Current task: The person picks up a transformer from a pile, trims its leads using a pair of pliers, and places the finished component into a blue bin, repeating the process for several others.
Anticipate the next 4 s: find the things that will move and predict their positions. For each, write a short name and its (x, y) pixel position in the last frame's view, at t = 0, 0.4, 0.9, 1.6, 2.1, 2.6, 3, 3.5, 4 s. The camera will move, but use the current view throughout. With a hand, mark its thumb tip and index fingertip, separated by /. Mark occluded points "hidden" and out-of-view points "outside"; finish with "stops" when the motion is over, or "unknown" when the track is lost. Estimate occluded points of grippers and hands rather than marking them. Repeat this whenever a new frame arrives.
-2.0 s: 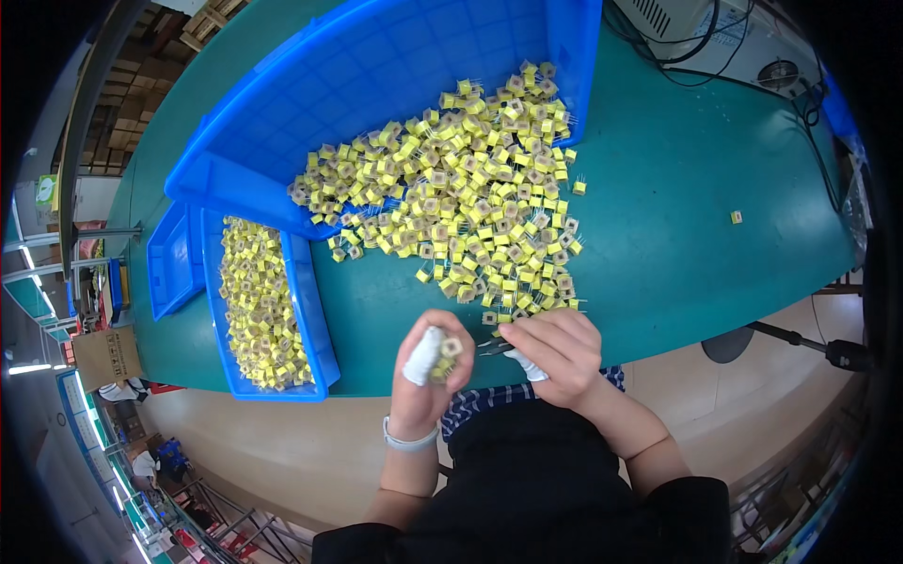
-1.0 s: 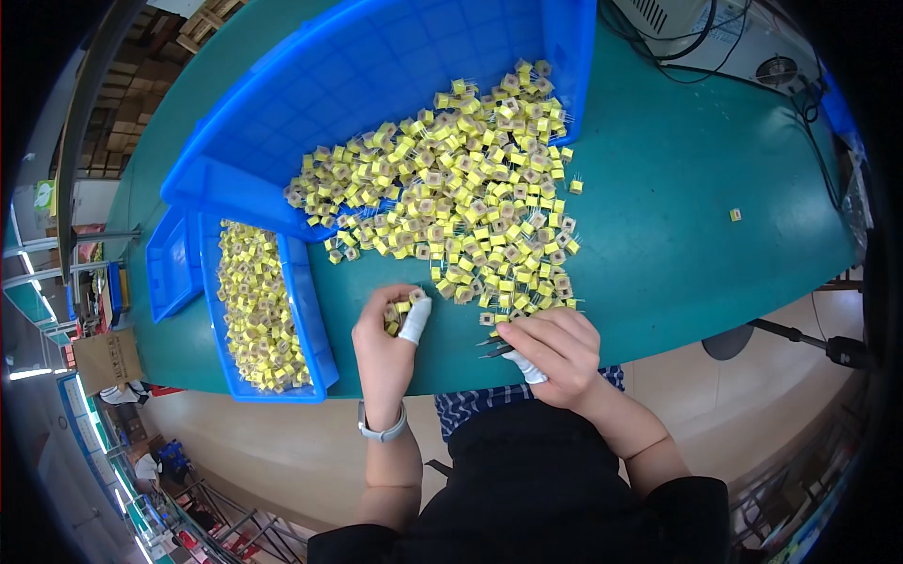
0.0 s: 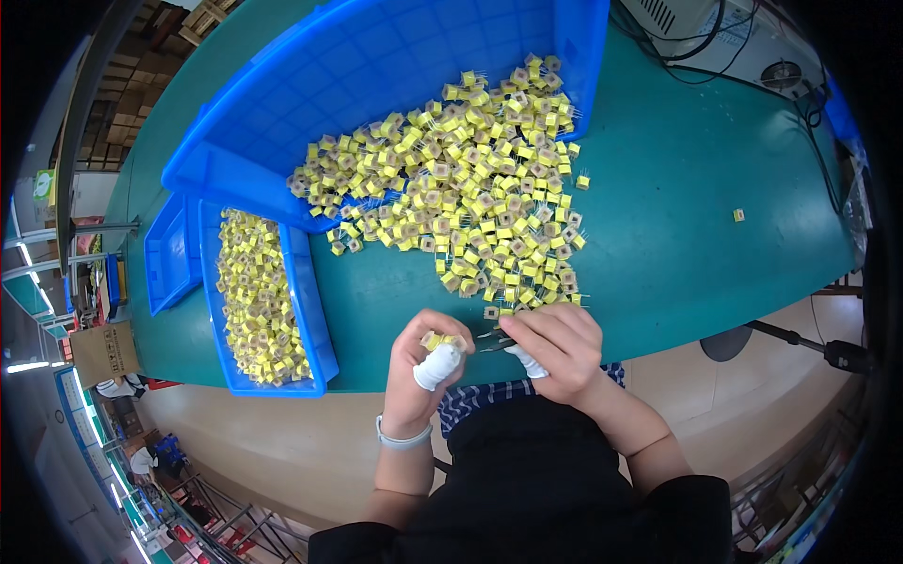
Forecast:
handful of yellow transformers: (433, 343) (446, 365) (448, 366) (407, 342) (425, 310) (412, 323) (418, 319) (454, 356) (449, 361)
small yellow transformer: (454, 343) (463, 351) (463, 354) (413, 331) hidden hidden hidden hidden hidden
small yellow transformer: hidden hidden hidden (450, 281) (450, 281) (445, 301) (451, 305) (474, 331) (464, 339)
small yellow transformer: hidden hidden hidden hidden hidden (467, 309) (465, 329) hidden hidden
left hand: (453, 346)/(450, 333) (440, 334)/(461, 339) (444, 330)/(466, 346) (377, 308)/(416, 306) (453, 297)/(446, 272) (441, 307)/(434, 293) (446, 313)/(449, 298) (449, 322)/(468, 320) (438, 334)/(455, 322)

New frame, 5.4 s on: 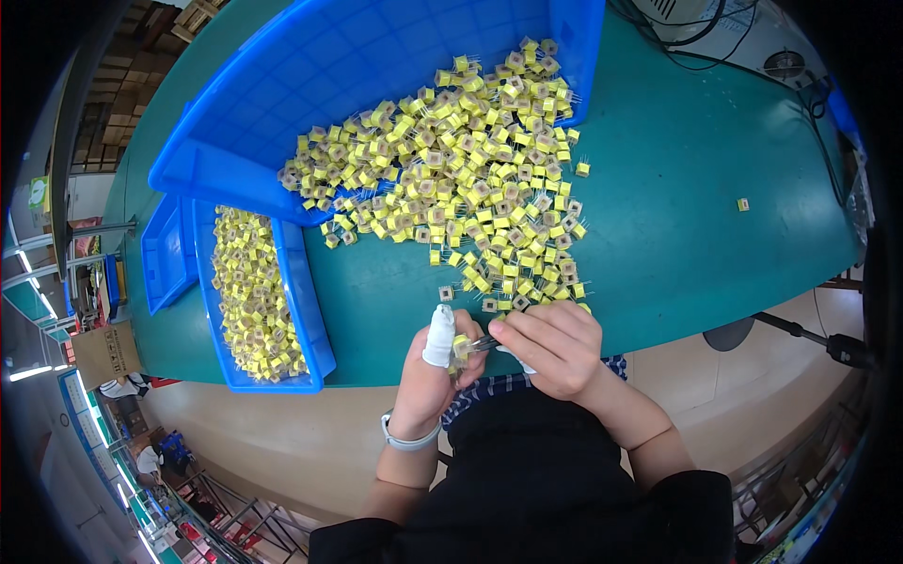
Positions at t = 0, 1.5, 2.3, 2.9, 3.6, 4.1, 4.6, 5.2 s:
small metal snips: (488, 341) (502, 336) (504, 330) (501, 332) (498, 338) (491, 346) (490, 346) (504, 338)
handful of yellow transformers: (456, 365) (433, 342) (440, 332) (448, 340) (454, 365) (452, 371) (455, 371) (212, 342)
small yellow transformer: hidden (464, 324) (463, 332) (473, 339) (462, 347) (459, 354) (464, 358) hidden
left hand: (435, 303)/(468, 349) (463, 343)/(463, 314) (456, 335)/(457, 320) (480, 346)/(463, 323) (436, 311)/(472, 348) (450, 316)/(464, 365) (457, 315)/(469, 367) (210, 324)/(211, 324)
right hand: (516, 346)/(496, 320) (517, 343)/(505, 311) (520, 342)/(506, 304) (515, 341)/(505, 312) (513, 344)/(502, 316) (516, 347)/(497, 323) (515, 348)/(497, 325) (509, 344)/(503, 318)

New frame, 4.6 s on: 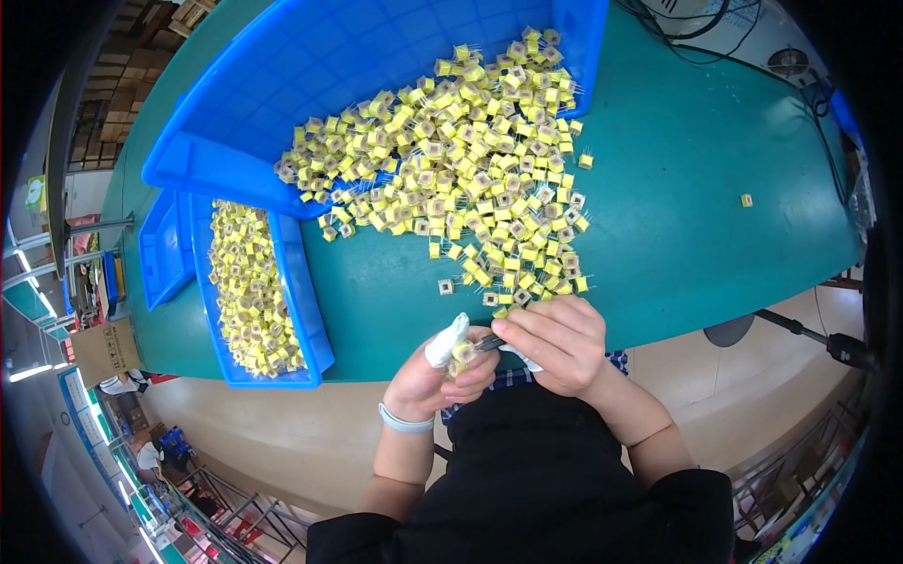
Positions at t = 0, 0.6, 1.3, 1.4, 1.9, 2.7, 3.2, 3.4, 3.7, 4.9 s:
small metal snips: (491, 341) (505, 333) (505, 332) (504, 332) (504, 332) (500, 324) stops
handful of yellow transformers: (456, 367) (210, 337) hidden hidden hidden hidden hidden hidden hidden hidden
small yellow transformer: (446, 286) (446, 286) (446, 286) (446, 286) (445, 284) (464, 328) (457, 327) (454, 331) (462, 334) (397, 288)
left hand: (458, 309)/(469, 362) (208, 318)/(208, 318) (228, 294)/(206, 275) (235, 299)/(207, 281) (445, 301)/(433, 277) (464, 341)/(460, 320) (448, 324)/(454, 311) (432, 314)/(453, 314) (441, 306)/(460, 320) (420, 267)/(423, 259)
right hand: (516, 343)/(498, 320) (511, 339)/(505, 313) (510, 338)/(505, 309) (517, 338)/(502, 306) (515, 340)/(502, 305) (519, 334)/(504, 299) (518, 331)/(504, 300) stops

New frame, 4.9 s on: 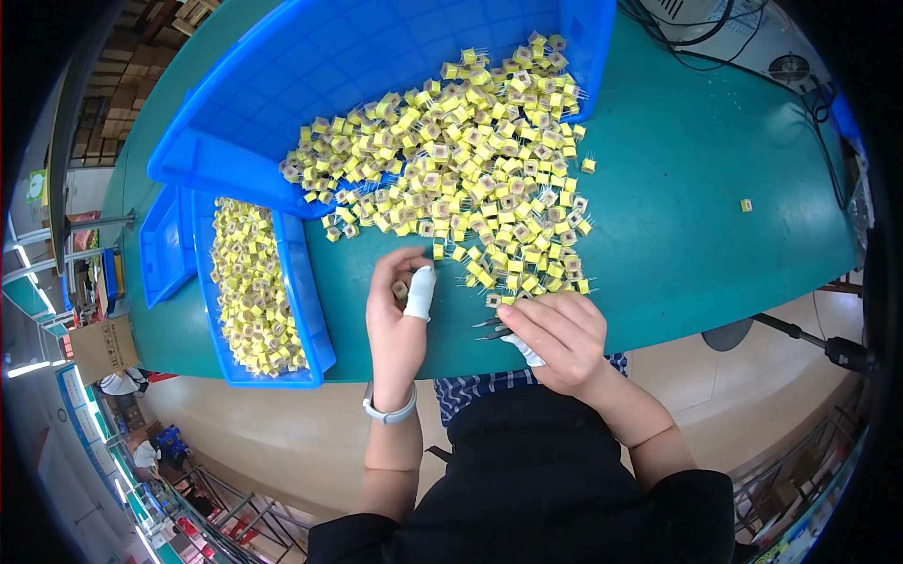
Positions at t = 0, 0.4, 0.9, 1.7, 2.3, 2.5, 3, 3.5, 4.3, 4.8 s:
small metal snips: (498, 329) (499, 328) (502, 326) (504, 328) (506, 329) (506, 329) (505, 333) (545, 343) (530, 338) (488, 345)
small yellow transformer: (437, 251) (437, 268) (464, 326) (470, 331) (465, 330) (467, 334) (460, 331) hidden hidden hidden
left hand: (423, 269)/(425, 260) (439, 278)/(430, 269) (476, 342)/(441, 324) (483, 352)/(453, 331) (459, 333)/(457, 318) (448, 325)/(461, 318) (433, 310)/(462, 314) (442, 286)/(445, 268) (461, 306)/(480, 287) (458, 311)/(474, 297)
right hand: (512, 336)/(504, 307) (514, 336)/(504, 307) (519, 336)/(507, 299) (523, 336)/(511, 306) (514, 338)/(513, 307) (515, 340)/(511, 305) (516, 338)/(508, 311) (521, 342)/(530, 292) (512, 346)/(524, 300) (504, 351)/(495, 319)

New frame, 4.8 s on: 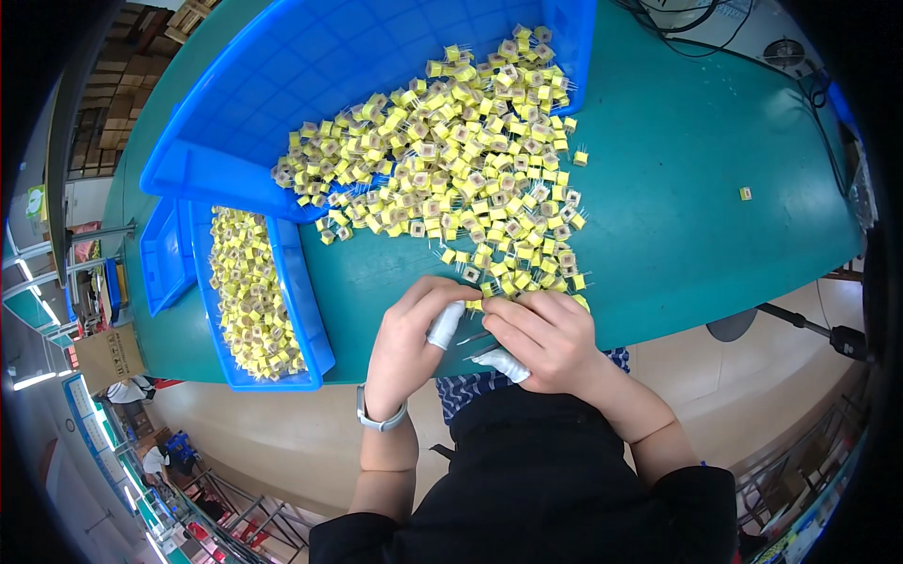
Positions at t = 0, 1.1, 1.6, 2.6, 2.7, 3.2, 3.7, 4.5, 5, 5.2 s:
small metal snips: (485, 343) (488, 353) (510, 327) (508, 328) (508, 328) (507, 334) (506, 334) (516, 331) stops
small yellow transformer: (474, 303) (467, 303) (468, 326) (479, 332) (478, 331) (468, 340) (471, 343) (417, 329) (451, 311) (447, 320)
left hand: (455, 310)/(470, 295) (452, 326)/(464, 286) (479, 338)/(466, 312) (492, 346)/(481, 318) (488, 340)/(476, 315) (452, 325)/(461, 324) (460, 331)/(465, 330) (439, 324)/(438, 316) (489, 322)/(469, 298) (490, 329)/(470, 309)
right hand: (501, 349)/(491, 317) (496, 355)/(490, 321) (508, 333)/(514, 293) (513, 331)/(515, 298) (512, 331)/(513, 300) (506, 339)/(511, 305) (510, 338)/(510, 307) (506, 340)/(519, 301) stops

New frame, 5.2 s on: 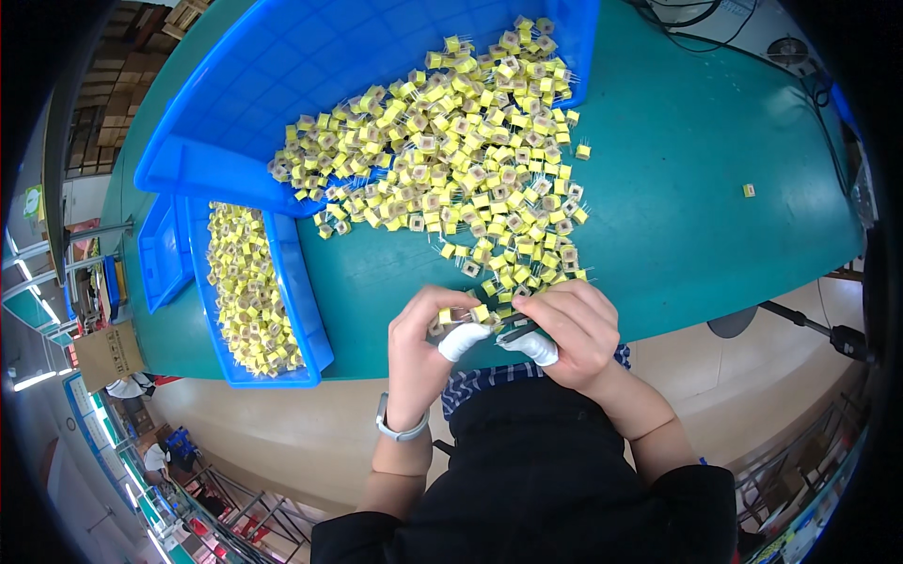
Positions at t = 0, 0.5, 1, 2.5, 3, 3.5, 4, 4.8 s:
small yellow transformer: (480, 313) (483, 319) (475, 318) (465, 339) (470, 342) (471, 345) (416, 338) hidden
left hand: (489, 325)/(469, 304) (484, 338)/(474, 306) (486, 336)/(463, 308) (447, 330)/(455, 317) (451, 319)/(463, 328) (460, 316)/(465, 330) (367, 324)/(420, 321) (460, 306)/(459, 286)

